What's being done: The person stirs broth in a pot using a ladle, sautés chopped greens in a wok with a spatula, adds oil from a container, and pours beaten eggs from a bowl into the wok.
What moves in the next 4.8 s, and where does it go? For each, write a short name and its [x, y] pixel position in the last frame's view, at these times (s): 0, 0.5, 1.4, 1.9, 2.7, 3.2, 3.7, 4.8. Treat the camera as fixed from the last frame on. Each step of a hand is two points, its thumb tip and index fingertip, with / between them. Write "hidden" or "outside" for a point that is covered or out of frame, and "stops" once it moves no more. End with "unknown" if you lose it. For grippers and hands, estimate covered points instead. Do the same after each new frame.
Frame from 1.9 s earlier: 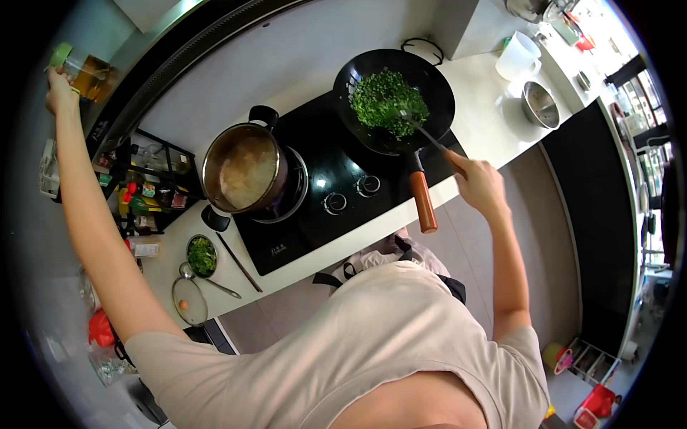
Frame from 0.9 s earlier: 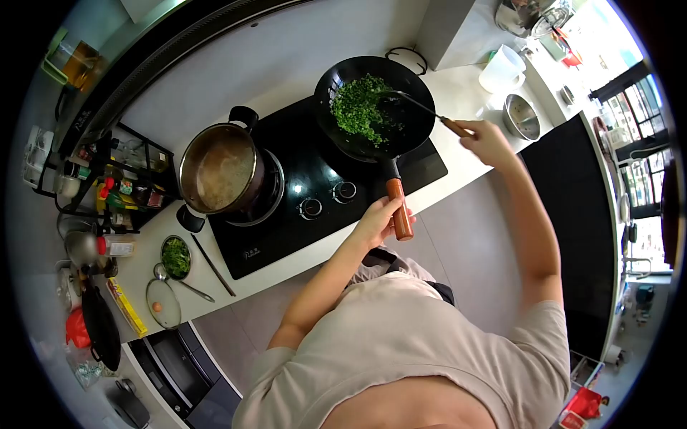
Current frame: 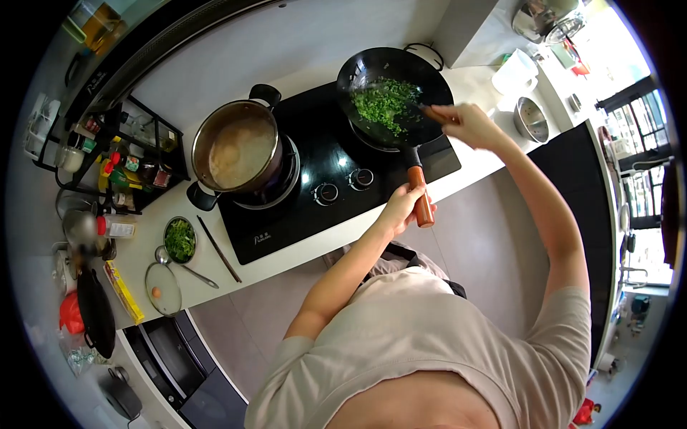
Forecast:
metal spatula with wooden handle: [423, 109] [429, 85] [441, 136] [434, 136] [444, 121] [432, 112] [434, 123] [426, 131]
left hand: [422, 185]/[426, 189] [424, 184]/[425, 189] [423, 183]/[425, 189] [423, 183]/[426, 188] [422, 183]/[424, 188] [423, 184]/[425, 188] [423, 183]/[424, 188] [301, 251]/[309, 247]
right hand: [450, 128]/[432, 111] [452, 109]/[445, 100] [477, 173]/[466, 152] [473, 171]/[462, 152] [481, 155]/[467, 136] [459, 143]/[454, 123] [467, 160]/[456, 137] [317, 199]/[329, 189]

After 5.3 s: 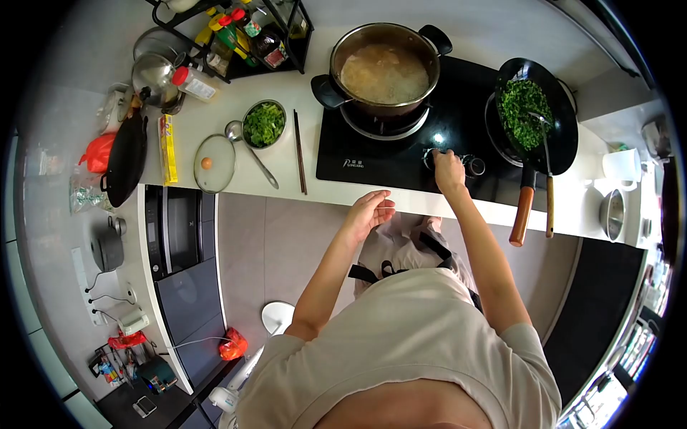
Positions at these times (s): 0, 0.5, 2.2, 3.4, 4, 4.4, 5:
oil bottle with green lid: hidden hidden hidden [323, 42] [336, 46] outside hidden
left hand: [380, 194]/[388, 194] [342, 183]/[349, 184] unknown
right hand: [440, 159]/[440, 157] [435, 185]/[444, 154] unknown

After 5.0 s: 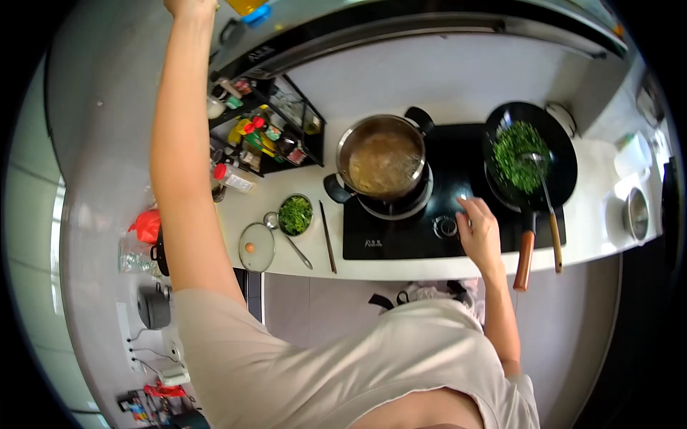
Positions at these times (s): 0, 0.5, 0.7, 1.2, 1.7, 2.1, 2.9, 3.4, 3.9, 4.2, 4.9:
oil bottle with green lid: [243, 4] outside outside outside outside stops
metal spatula with wooden handle: [547, 201] [547, 201] [549, 195] [551, 199] [556, 209] [560, 224] [582, 184] [562, 198] [581, 225] [559, 190] [561, 216]
left hand: outside outside outside [516, 252]/[502, 242] [531, 249]/[531, 259] stops
right hand: [462, 215]/[462, 201] [552, 254]/[563, 228] [558, 245]/[564, 220] [566, 249]/[568, 226] [569, 254]/[572, 230] [577, 266]/[573, 241] [602, 203]/[599, 206] [588, 222]/[580, 200] [603, 264]/[600, 240] [577, 229]/[577, 207] [578, 262]/[578, 238]

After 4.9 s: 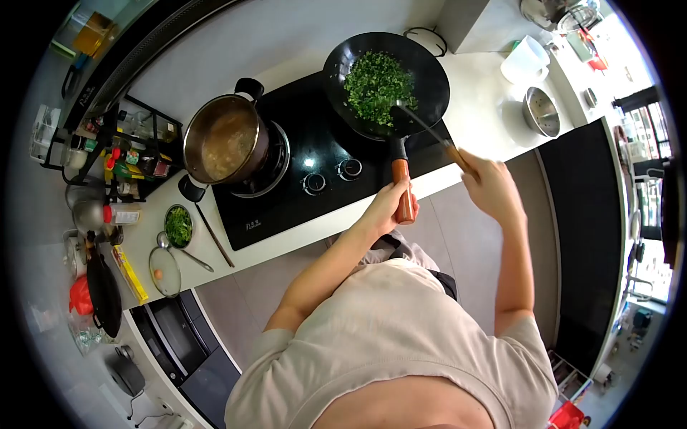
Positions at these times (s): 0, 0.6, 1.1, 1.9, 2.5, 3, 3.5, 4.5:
metal spatula with wooden handle: [430, 131] [414, 106] [436, 108] [428, 138] [439, 133] [433, 112] [427, 102] [437, 80]
right hand: [466, 173]/[458, 147] [436, 140]/[431, 118] [457, 165]/[460, 144] [443, 193]/[446, 175] [459, 192]/[462, 173] [475, 152]/[465, 133] [454, 135]/[447, 116] [455, 109]/[448, 108]

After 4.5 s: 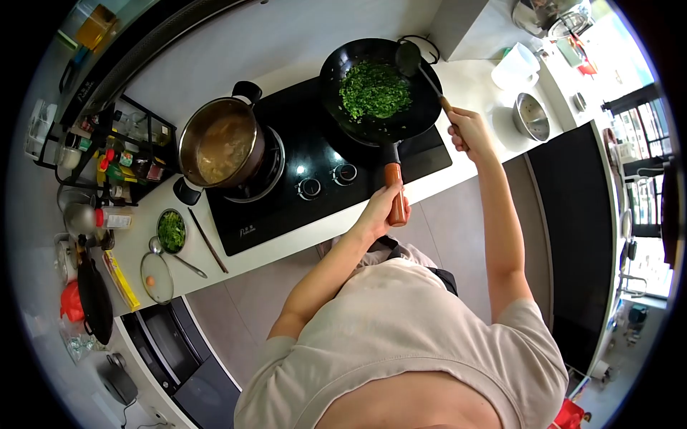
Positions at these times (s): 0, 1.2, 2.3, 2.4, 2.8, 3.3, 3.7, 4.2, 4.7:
metal spatula with wooden handle: [433, 86] [420, 113] [417, 117] [414, 99] [406, 101] [415, 125] [416, 135] [434, 139] [425, 130]
right hand: [450, 114]/[442, 113] [445, 145]/[439, 122] [433, 156]/[433, 134] [429, 145]/[429, 123] [419, 143]/[420, 122] [434, 173]/[434, 148] [445, 181]/[441, 158] [461, 187]/[458, 164] [445, 164]/[440, 141]

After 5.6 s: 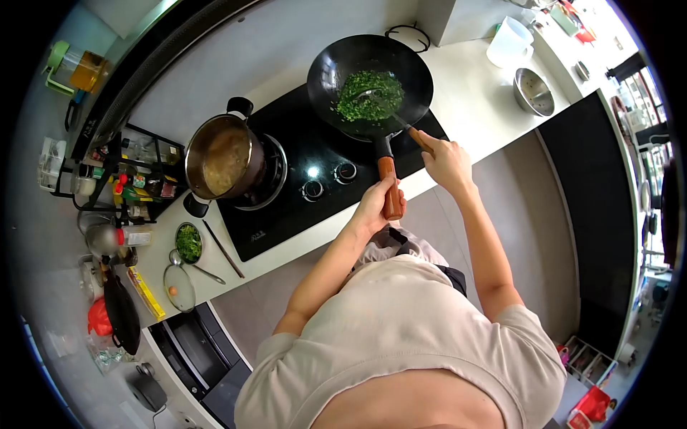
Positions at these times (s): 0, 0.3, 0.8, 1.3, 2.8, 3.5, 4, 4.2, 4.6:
black wok with wooden handle: [370, 87] [369, 87] [369, 87] [373, 85] [383, 82] stops
metal spatula with wooden handle: [403, 122] [398, 118] [413, 119] [408, 119] [423, 85] [441, 77] [415, 123] [421, 119] [443, 96]
right hand: [431, 156]/[423, 133] [425, 152]/[418, 130] [447, 161]/[441, 140] [449, 147]/[439, 140] [458, 99]/[450, 95] [480, 95]/[472, 90] [457, 132]/[445, 134] [467, 128]/[457, 133] [480, 93]/[488, 101]

